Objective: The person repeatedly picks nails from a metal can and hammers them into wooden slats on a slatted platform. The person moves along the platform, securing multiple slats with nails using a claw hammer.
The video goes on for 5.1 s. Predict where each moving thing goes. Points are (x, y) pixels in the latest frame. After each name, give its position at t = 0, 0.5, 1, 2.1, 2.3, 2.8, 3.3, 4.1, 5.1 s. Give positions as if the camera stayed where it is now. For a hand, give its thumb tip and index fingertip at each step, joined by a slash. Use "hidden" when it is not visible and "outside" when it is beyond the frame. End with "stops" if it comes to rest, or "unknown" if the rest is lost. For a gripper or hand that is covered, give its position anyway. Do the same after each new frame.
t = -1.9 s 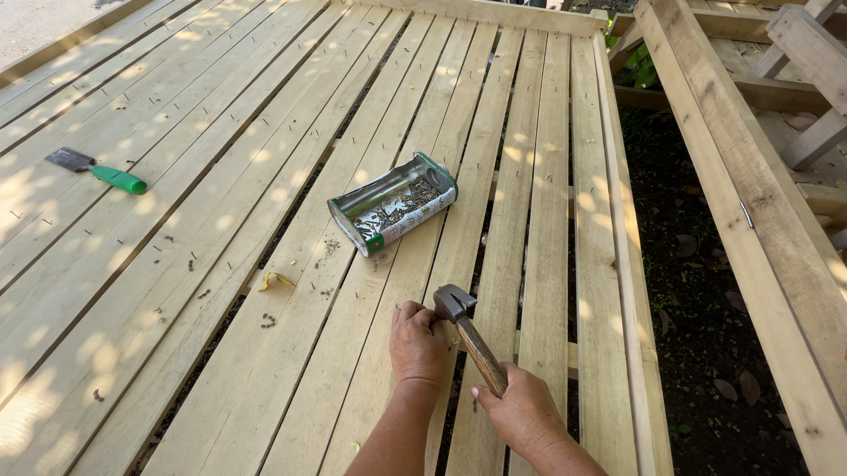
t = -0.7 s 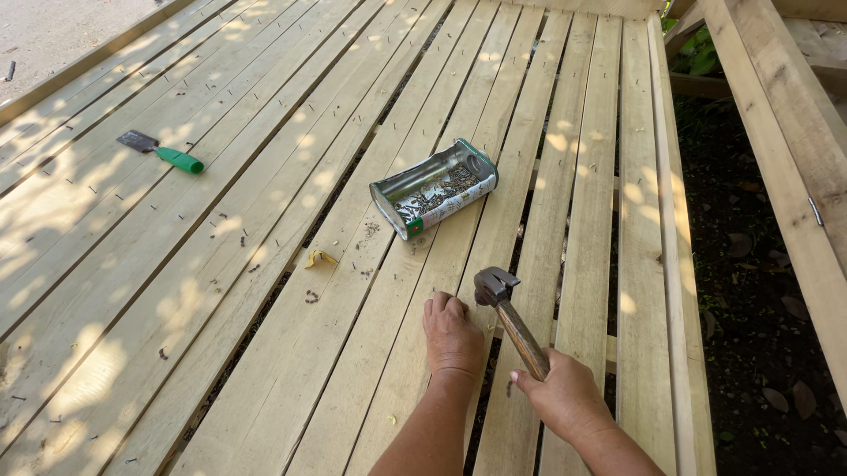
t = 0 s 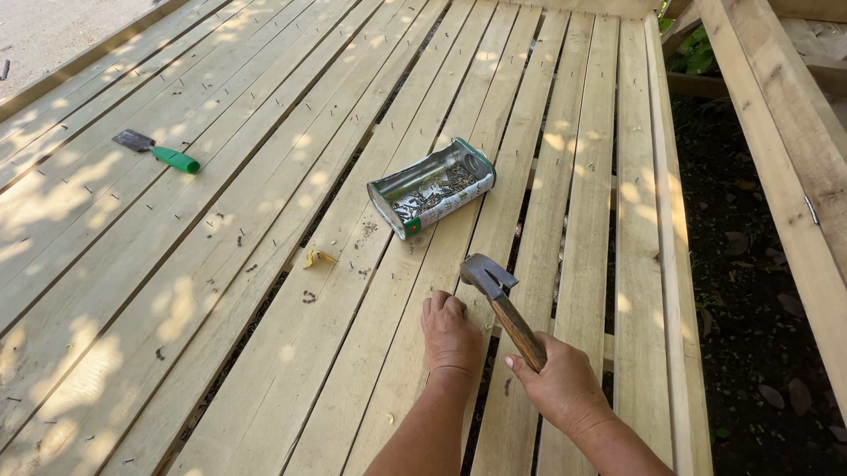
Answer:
claw hammer with wooden handle: (510, 317) (507, 321) (519, 307) (579, 334) (577, 333) (569, 332) (567, 330) (568, 331) (573, 340)
cut-open green and white metal can: (431, 189) (431, 189) (431, 189) (518, 240) stops
small steel nail: hidden hidden hidden hidden hidden hidden hidden (510, 233) (507, 310)
left hand: (463, 314)/(466, 312) (461, 315)/(464, 313) (472, 312)/(474, 311) (507, 249)/(494, 236) (531, 252)/(517, 232) (532, 236)/(535, 232) (525, 242)/(522, 241) (521, 230)/(520, 233) (510, 310)/(511, 309)
right hand: (508, 358)/(526, 356) (514, 372)/(532, 370) (514, 349)/(532, 360) (561, 372)/(576, 387) (561, 376)/(574, 395) (558, 375)/(568, 390) (554, 370)/(566, 388) (554, 371)/(566, 389) (558, 385)/(572, 403)

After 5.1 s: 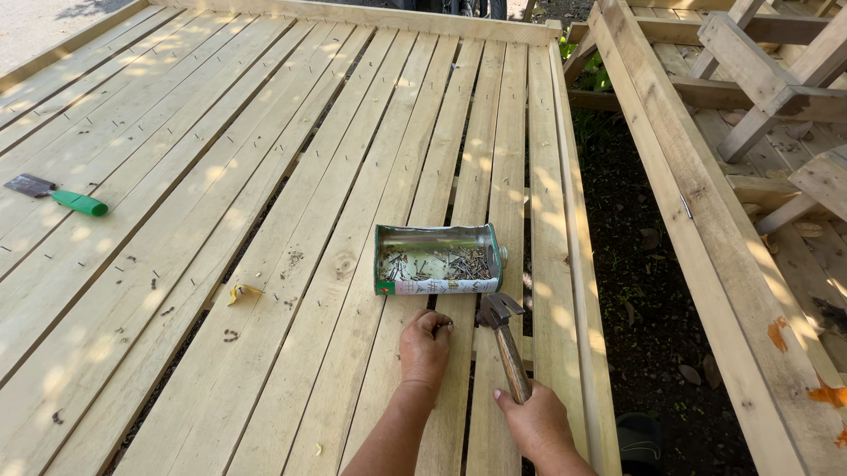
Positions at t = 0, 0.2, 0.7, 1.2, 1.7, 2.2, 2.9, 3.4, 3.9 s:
claw hammer with wooden handle: (508, 348) (508, 359) (507, 362) (507, 363) (491, 357) (483, 359) (493, 351) (482, 349) (480, 353)
left hand: (448, 325)/(448, 324) (448, 323)/(448, 323) (447, 329)/(448, 326) (450, 329)/(451, 327) (450, 330)/(452, 328) (448, 331)/(450, 332) (439, 344)/(443, 340) stops
right hand: (498, 393)/(512, 409) (497, 407)/(513, 425) (496, 407)/(508, 425) (496, 407)/(512, 418) (483, 401)/(496, 413) (487, 410)/(502, 417) (487, 392)/(504, 405) (478, 396)/(495, 405) (477, 396)/(493, 408)

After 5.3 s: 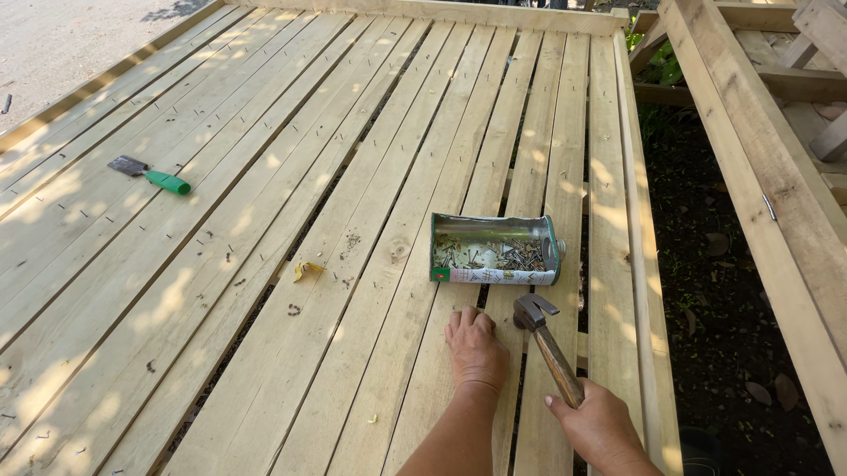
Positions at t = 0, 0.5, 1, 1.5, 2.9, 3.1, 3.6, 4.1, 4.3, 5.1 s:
left hand: (489, 332)/(494, 328) (487, 333)/(492, 331) (486, 285)/(488, 281) (476, 256)/(475, 251) (478, 240)/(476, 245) (470, 245)/(466, 243) (471, 267)/(465, 261) (517, 265)/(507, 251) (518, 264)/(515, 257) (525, 247)/(521, 239)

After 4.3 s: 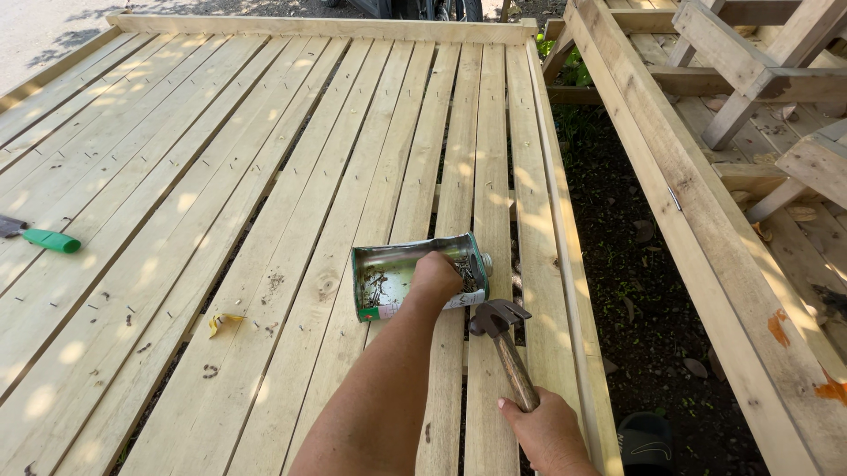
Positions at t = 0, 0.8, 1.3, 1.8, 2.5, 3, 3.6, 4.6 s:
claw hammer with wooden handle: (510, 356) (509, 351) (532, 360) (522, 365) (524, 366) (525, 367) (525, 359) (522, 332)
small steel nail: hidden (450, 256) (475, 331) (475, 325) (480, 333) (484, 333) (486, 337) hidden
left hand: (459, 278)/(456, 270) (462, 262)/(457, 253) (485, 325)/(482, 322) (477, 322)/(479, 318) (481, 336)/(481, 333) (482, 338)/(483, 335) (485, 340)/(486, 337) (478, 363)/(480, 359)
right hand: (503, 403)/(516, 424) (497, 396)/(514, 410) (521, 405)/(536, 423) (512, 408)/(528, 425) (512, 411)/(528, 428) (516, 415)/(533, 431) (518, 408)/(536, 408) (514, 380)/(529, 383)

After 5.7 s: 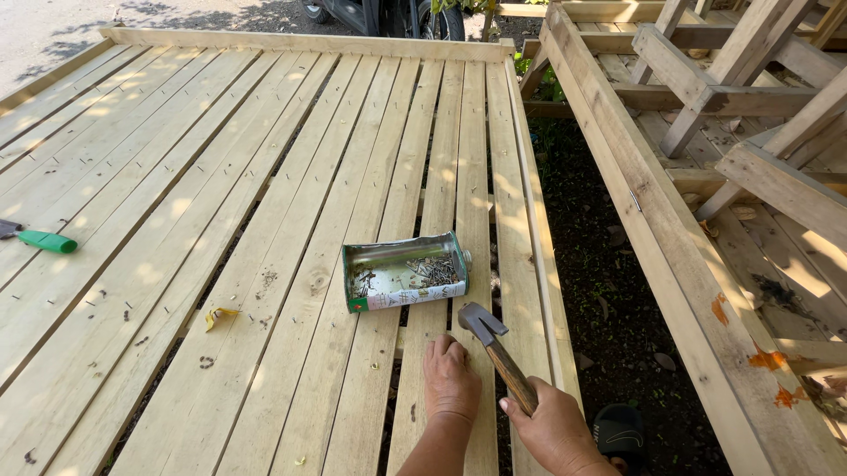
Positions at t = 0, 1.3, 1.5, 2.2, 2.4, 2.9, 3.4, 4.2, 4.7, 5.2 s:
claw hammer with wooden handle: (502, 360) (503, 355) (513, 352) (523, 356) (521, 359) (521, 361) (517, 356) (510, 359) (509, 356) (531, 351)
left hand: (462, 360)/(465, 357) (462, 361)/(466, 357) (463, 358)/(466, 357) (441, 277)/(443, 271) (438, 274)/(428, 257) (443, 268)/(444, 264) (424, 267)/(427, 258) (436, 286)/(433, 286) (440, 266)/(437, 266) (430, 262)/(430, 259)
right hand: (503, 402)/(520, 408) (499, 400)/(514, 407) (507, 398)/(524, 412) (515, 401)/(535, 410) (517, 406)/(539, 413) (519, 408)/(541, 416) (512, 399)/(533, 408) (505, 401)/(524, 412) (504, 400)/(522, 411) (509, 389)/(522, 405)

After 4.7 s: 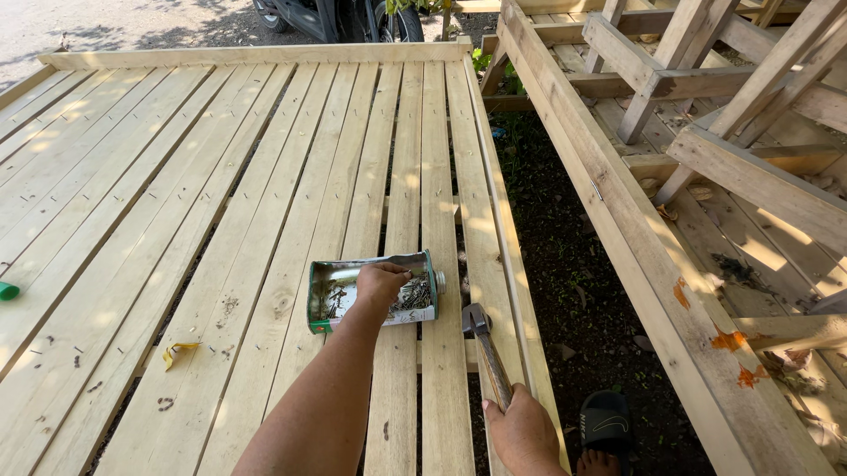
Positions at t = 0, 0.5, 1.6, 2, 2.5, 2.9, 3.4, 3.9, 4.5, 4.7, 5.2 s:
claw hammer with wooden handle: (490, 357) (510, 350) (525, 358) (545, 348) (548, 352) (543, 362) (539, 354) (530, 362) (530, 337) (535, 351) (534, 350)
small steel nail: (409, 275) (400, 272) (452, 293) (489, 333) (490, 335) (491, 338) (492, 341) hidden hidden hidden hidden
left hand: (413, 272)/(411, 272) (402, 270)/(403, 267) (453, 292)/(452, 290) (493, 333)/(492, 331) (493, 336)/(491, 333) (490, 338)/(492, 337) (492, 342)/(493, 341) (487, 344)/(492, 341) (479, 357)/(483, 355) stops
right hand: (487, 403)/(506, 412) (492, 391)/(506, 406) (505, 391)/(518, 409) (533, 396)/(540, 404) (548, 406)/(560, 405) (543, 412)/(558, 411) (536, 401)/(554, 389) (539, 415)/(555, 410) (536, 383)/(547, 370) (547, 401)/(561, 401) (541, 395)/(554, 393)

